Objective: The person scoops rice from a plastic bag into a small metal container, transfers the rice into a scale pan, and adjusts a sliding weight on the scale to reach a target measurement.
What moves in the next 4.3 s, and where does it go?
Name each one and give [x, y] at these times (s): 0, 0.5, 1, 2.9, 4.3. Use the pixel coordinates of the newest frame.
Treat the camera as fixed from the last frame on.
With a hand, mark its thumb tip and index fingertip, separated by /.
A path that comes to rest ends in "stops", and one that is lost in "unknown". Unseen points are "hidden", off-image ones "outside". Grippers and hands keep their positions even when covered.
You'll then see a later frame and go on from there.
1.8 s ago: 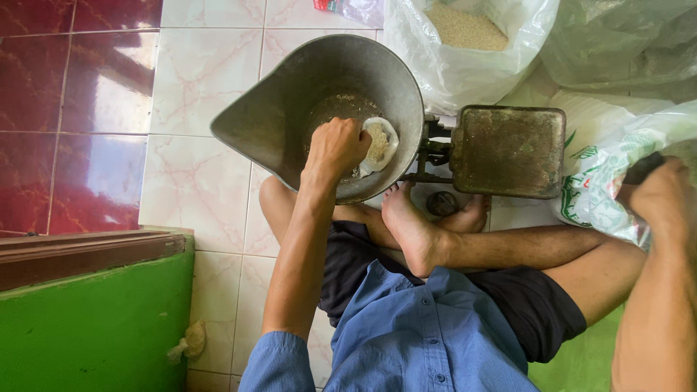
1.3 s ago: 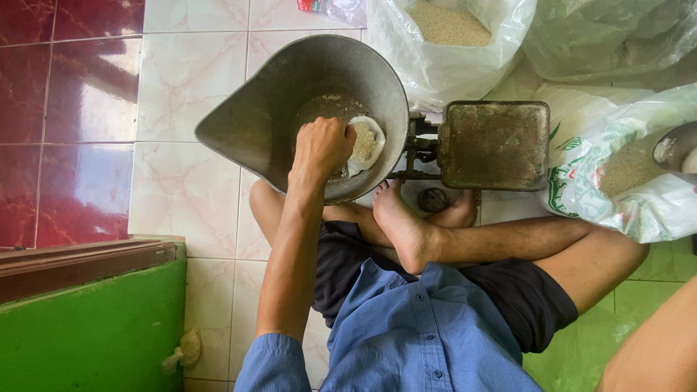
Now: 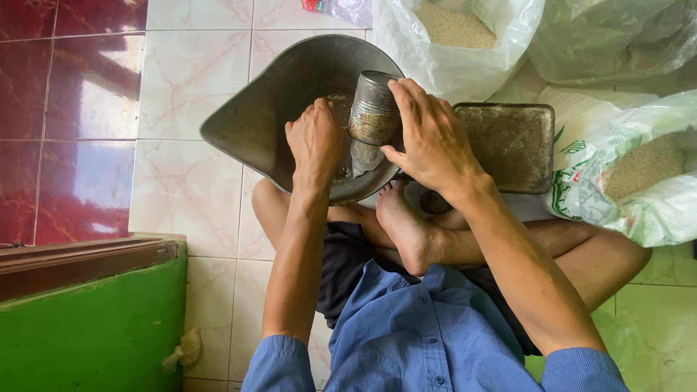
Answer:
metal tin can: [376, 108] [563, 84] [687, 170] [666, 142] [443, 93]
small clear plastic bag of rice: [365, 155] [371, 148] [368, 137] stops
left hand: [327, 106]/[328, 118] [367, 119]/[356, 130] [349, 152]/[356, 159] [353, 134]/[345, 138] [351, 131]/[344, 137]
right hand: [386, 149]/[388, 80] [534, 137]/[628, 82] [691, 190]/[693, 192] [689, 181]/[692, 158] [423, 147]/[496, 82]

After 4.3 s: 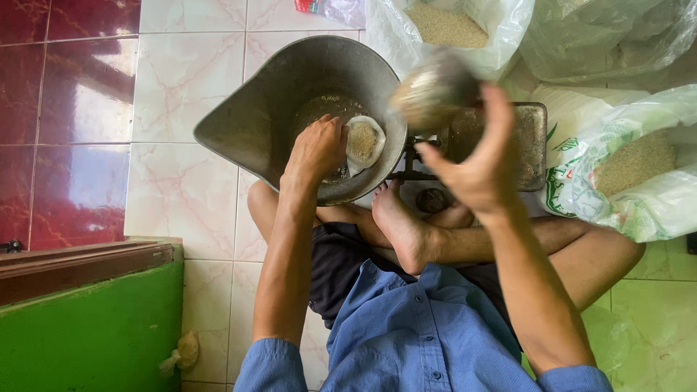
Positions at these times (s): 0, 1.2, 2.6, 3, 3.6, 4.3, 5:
metal tin can: [436, 91] [639, 158] [373, 105] [370, 109] [585, 104] [647, 150] [659, 160]
small clear plastic bag of rice: [363, 142] [361, 142] [360, 151] [359, 156] [362, 142] stops
right hand: [417, 146]/[488, 81] [650, 164]/[650, 166] [377, 150]/[400, 77] [377, 151]/[392, 87] [565, 153]/[643, 104] [611, 162]/[682, 145] [649, 169]/[657, 177]

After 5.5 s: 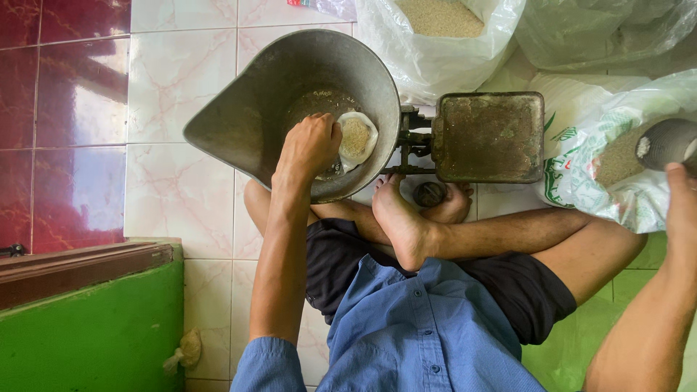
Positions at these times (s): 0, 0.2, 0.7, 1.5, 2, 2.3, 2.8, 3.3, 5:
metal tin can: [671, 146] [667, 135] [419, 92] [392, 99] [650, 166] [627, 151] [656, 153] [511, 114] [673, 148]
right hand: [674, 164]/[663, 171] [678, 163]/[661, 166] [409, 141]/[461, 76] [389, 141]/[436, 74] [648, 177]/[655, 186] [595, 169]/[645, 151] [643, 159]/[657, 163] [521, 147]/[551, 99] [677, 164]/[675, 186]

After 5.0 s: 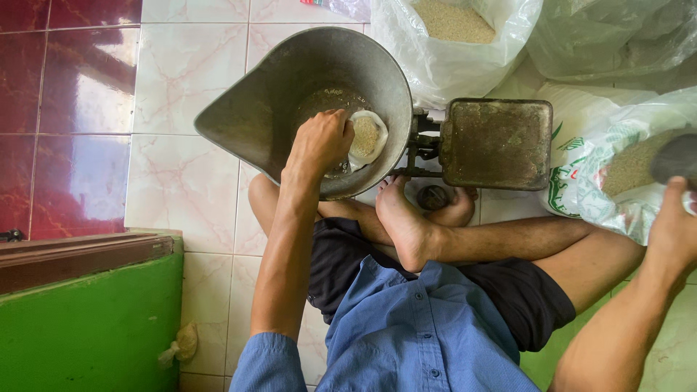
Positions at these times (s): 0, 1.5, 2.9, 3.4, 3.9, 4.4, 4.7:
metal tin can: [677, 161] [674, 155] [371, 102] [668, 109] [680, 161] [642, 155] [641, 158]
small clear plastic bag of rice: [366, 136] [364, 138] [362, 152] [370, 135] stops
left hand: [349, 124]/[338, 133] [346, 124]/[337, 133] [342, 130]/[337, 127] [377, 165]/[363, 149] [369, 142]/[363, 145] [351, 137]/[366, 113] [352, 135]/[364, 111]
right hand: [680, 178]/[678, 200] [665, 174]/[670, 204] [381, 143]/[393, 78] [656, 147]/[685, 147] [679, 171]/[678, 192] [612, 167]/[668, 158] [603, 171]/[663, 159]

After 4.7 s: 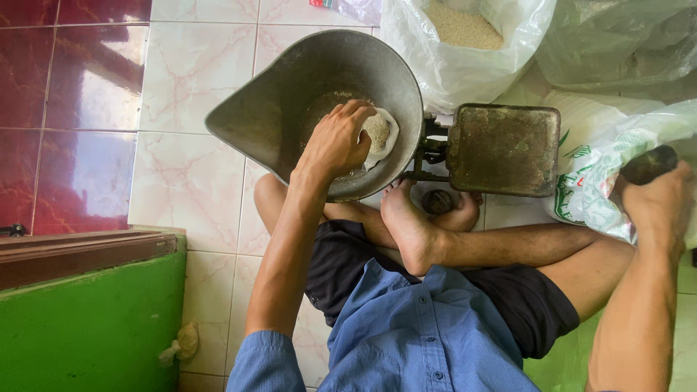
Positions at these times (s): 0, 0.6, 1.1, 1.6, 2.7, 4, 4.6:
metal tin can: [649, 167] [661, 139] [436, 88] [390, 98] [638, 167] [546, 109] [384, 100]
small clear plastic bag of rice: [378, 135] [378, 133] [377, 133] [373, 147] [377, 133] [376, 133] [371, 148]
left hand: [362, 137]/[375, 113] [366, 126]/[354, 132] [360, 132]/[353, 128] [351, 128]/[349, 129] [358, 126]/[350, 131] [358, 128]/[352, 129] [354, 132]/[350, 127]
right hand: [611, 179]/[671, 168] [650, 164]/[664, 161] [426, 134]/[479, 75] [396, 137]/[418, 79] [607, 182]/[656, 163] [528, 146]/[592, 98] [390, 143]/[412, 79]

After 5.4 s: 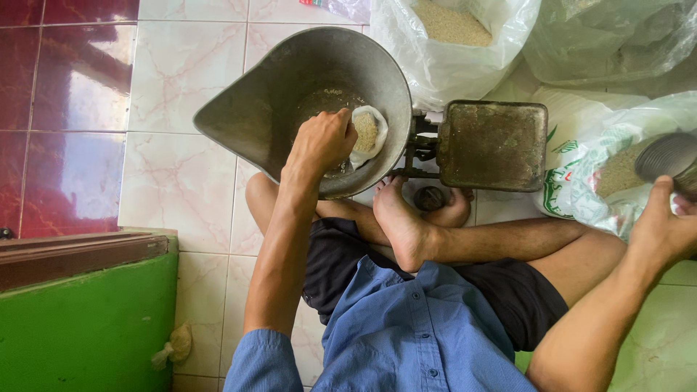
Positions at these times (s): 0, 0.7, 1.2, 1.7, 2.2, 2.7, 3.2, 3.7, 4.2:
metal tin can: [671, 161] [647, 161] [620, 124] [399, 91] [375, 99] [674, 156] [619, 165] [659, 165] [584, 118]
small clear plastic bag of rice: [367, 134] [366, 133] [366, 134] [364, 133] [362, 149] [369, 134] stops
right hand: [664, 177]/[672, 199] [628, 171]/[667, 169] [628, 153]/[641, 135] [395, 134]/[442, 73] [380, 141]/[407, 78] [673, 173]/[672, 201] [593, 179]/[636, 166] [659, 176]/[655, 188] [592, 147]/[626, 112]

